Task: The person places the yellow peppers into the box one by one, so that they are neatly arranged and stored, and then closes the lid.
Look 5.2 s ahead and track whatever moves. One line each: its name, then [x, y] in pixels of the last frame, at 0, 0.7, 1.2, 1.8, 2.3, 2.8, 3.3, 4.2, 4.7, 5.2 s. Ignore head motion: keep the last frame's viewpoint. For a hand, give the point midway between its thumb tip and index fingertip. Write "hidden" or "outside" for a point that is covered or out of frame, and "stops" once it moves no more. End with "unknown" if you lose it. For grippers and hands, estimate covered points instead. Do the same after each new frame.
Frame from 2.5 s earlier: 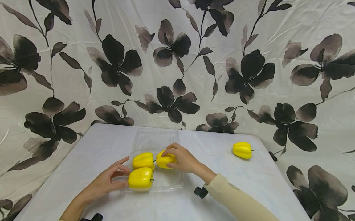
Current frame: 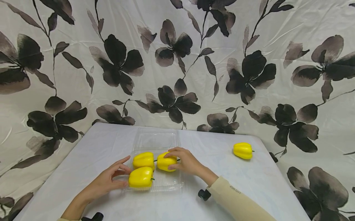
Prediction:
right hand: [162, 162] [163, 162] [163, 163] [163, 163] [162, 163] [163, 163] [164, 163] [188, 154] [219, 147] [232, 148]

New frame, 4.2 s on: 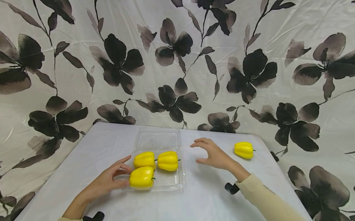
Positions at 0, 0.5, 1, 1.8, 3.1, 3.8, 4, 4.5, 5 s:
yellow bell pepper: [244, 150] [244, 150] [243, 150] [244, 150] [213, 147] [192, 153] [187, 155] [174, 163] [165, 171]
right hand: [189, 153] [219, 146] [233, 147] [237, 149] [208, 146] [187, 154] [182, 156] [169, 163] [161, 170]

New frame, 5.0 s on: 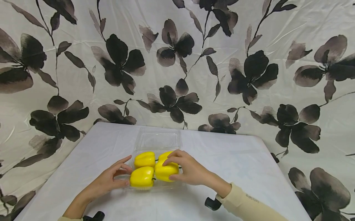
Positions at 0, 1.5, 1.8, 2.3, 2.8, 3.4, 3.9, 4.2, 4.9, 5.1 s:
yellow bell pepper: [166, 171] [166, 176] stops
right hand: [162, 171] [162, 177] [162, 177] [164, 176] stops

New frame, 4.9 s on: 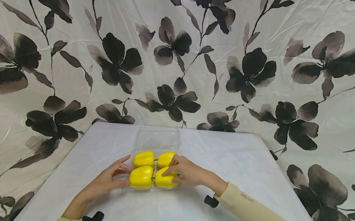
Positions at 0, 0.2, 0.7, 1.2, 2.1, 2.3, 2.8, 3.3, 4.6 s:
right hand: [163, 178] [164, 177] [164, 174] [164, 172] [172, 138] [173, 135] [175, 134] [175, 136] [174, 133]

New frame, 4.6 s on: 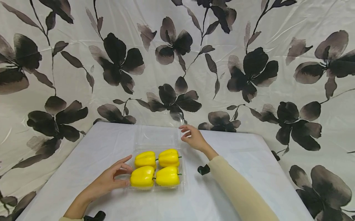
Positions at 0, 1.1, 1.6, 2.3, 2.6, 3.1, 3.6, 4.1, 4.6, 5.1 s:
clear plastic box with hinged lid: [158, 161] [158, 160] [158, 160] [158, 161] [158, 162] [158, 164] [158, 166] stops
right hand: [175, 133] [177, 133] [180, 132] [179, 138] [180, 142] [181, 150] [182, 157] [182, 163] [182, 167] [182, 171]

